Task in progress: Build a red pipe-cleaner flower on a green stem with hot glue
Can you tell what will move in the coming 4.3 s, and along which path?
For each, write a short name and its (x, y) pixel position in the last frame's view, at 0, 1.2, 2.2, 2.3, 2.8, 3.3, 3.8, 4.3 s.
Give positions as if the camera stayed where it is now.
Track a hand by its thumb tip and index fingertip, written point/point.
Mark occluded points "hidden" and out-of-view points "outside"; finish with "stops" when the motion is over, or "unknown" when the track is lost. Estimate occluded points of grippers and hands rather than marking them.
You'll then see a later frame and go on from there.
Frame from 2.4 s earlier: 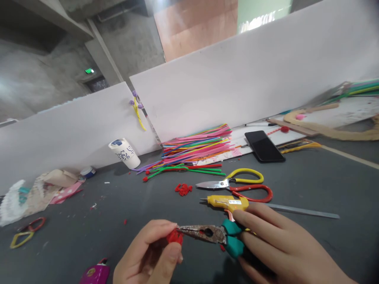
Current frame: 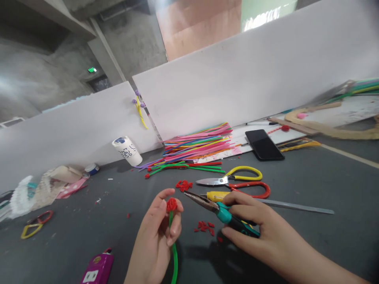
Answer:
teal-handled needle-nose pliers: (221, 211) (226, 217) (248, 221) (246, 220) (241, 218) (249, 239) (244, 235) (231, 236)
red pipe-cleaner flower on green stem: (172, 209) (208, 210) (229, 233) (230, 242) (212, 223) (205, 221) (203, 222) outside
left hand: (166, 198)/(175, 193) (221, 206)/(188, 195) (249, 251)/(233, 236) (255, 258)/(237, 250) (229, 229)/(226, 230) (218, 233)/(224, 239) (219, 237)/(218, 232) unknown
right hand: (224, 223)/(231, 237) (229, 269)/(215, 253) (239, 266)/(241, 257) (240, 271)/(240, 260) (239, 259)/(241, 261) outside outside/(236, 281) outside/(228, 280)

